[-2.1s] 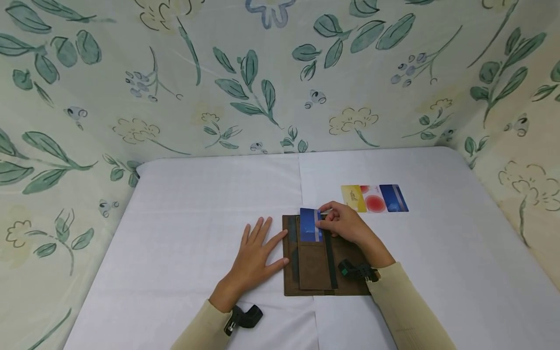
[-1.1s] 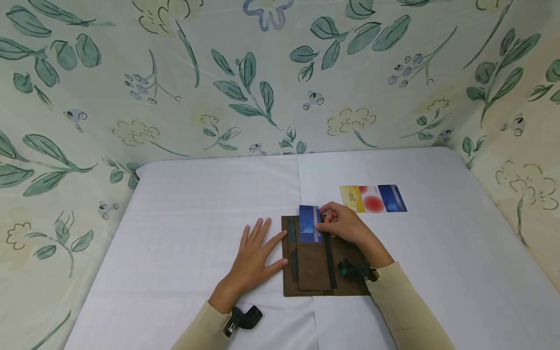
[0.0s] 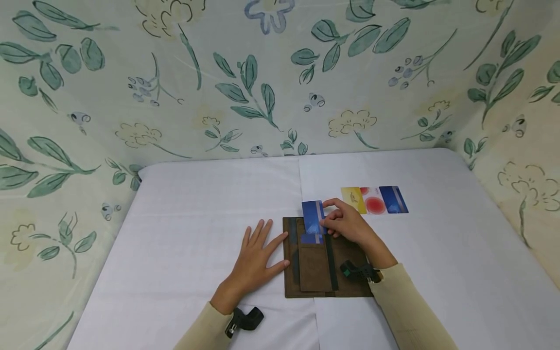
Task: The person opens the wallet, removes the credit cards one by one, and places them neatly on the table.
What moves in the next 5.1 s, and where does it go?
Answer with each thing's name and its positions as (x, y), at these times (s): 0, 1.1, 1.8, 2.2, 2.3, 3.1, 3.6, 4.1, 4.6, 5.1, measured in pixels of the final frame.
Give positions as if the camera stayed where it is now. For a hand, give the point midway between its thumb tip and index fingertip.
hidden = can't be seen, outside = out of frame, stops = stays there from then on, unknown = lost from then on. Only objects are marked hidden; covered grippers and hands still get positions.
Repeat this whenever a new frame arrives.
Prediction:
blue credit card: (314, 218) (328, 215) (367, 219) (377, 226) (376, 229) (373, 230) stops
right hand: (326, 215) (343, 213) (381, 214) (389, 220) (388, 222) (385, 227) (385, 228) (382, 225) (361, 220) (338, 227)

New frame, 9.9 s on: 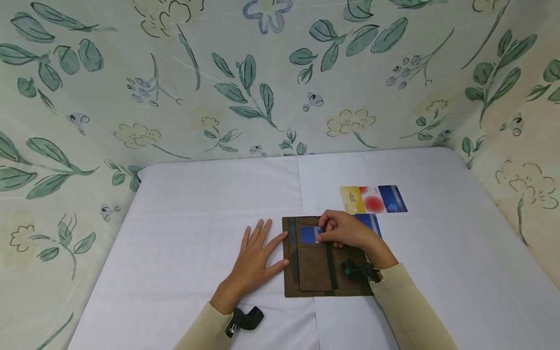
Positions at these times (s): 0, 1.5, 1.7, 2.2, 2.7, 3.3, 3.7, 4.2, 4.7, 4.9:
blue credit card: (311, 234) (310, 233) (311, 232) (311, 232) (310, 231) (311, 231) (310, 230) (310, 229) (311, 227) (314, 223)
right hand: (323, 234) (322, 232) (322, 232) (322, 231) (322, 230) (321, 230) (321, 230) (321, 226) (323, 219) (326, 212)

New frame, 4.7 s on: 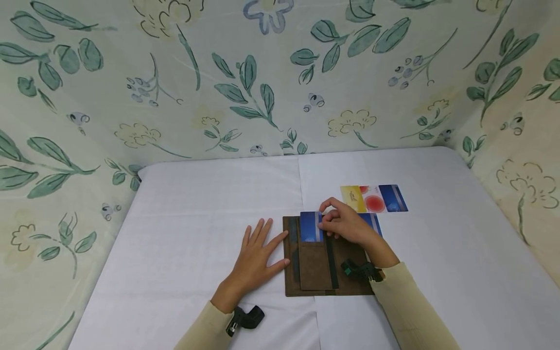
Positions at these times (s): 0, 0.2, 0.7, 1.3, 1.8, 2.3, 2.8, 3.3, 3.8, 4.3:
blue credit card: (312, 227) (314, 223) (337, 208) (376, 213) (395, 219) (397, 227) (394, 228) stops
right hand: (323, 219) (327, 212) (350, 202) (389, 203) (409, 210) (409, 218) (407, 220) (406, 220) (407, 217) (392, 209)

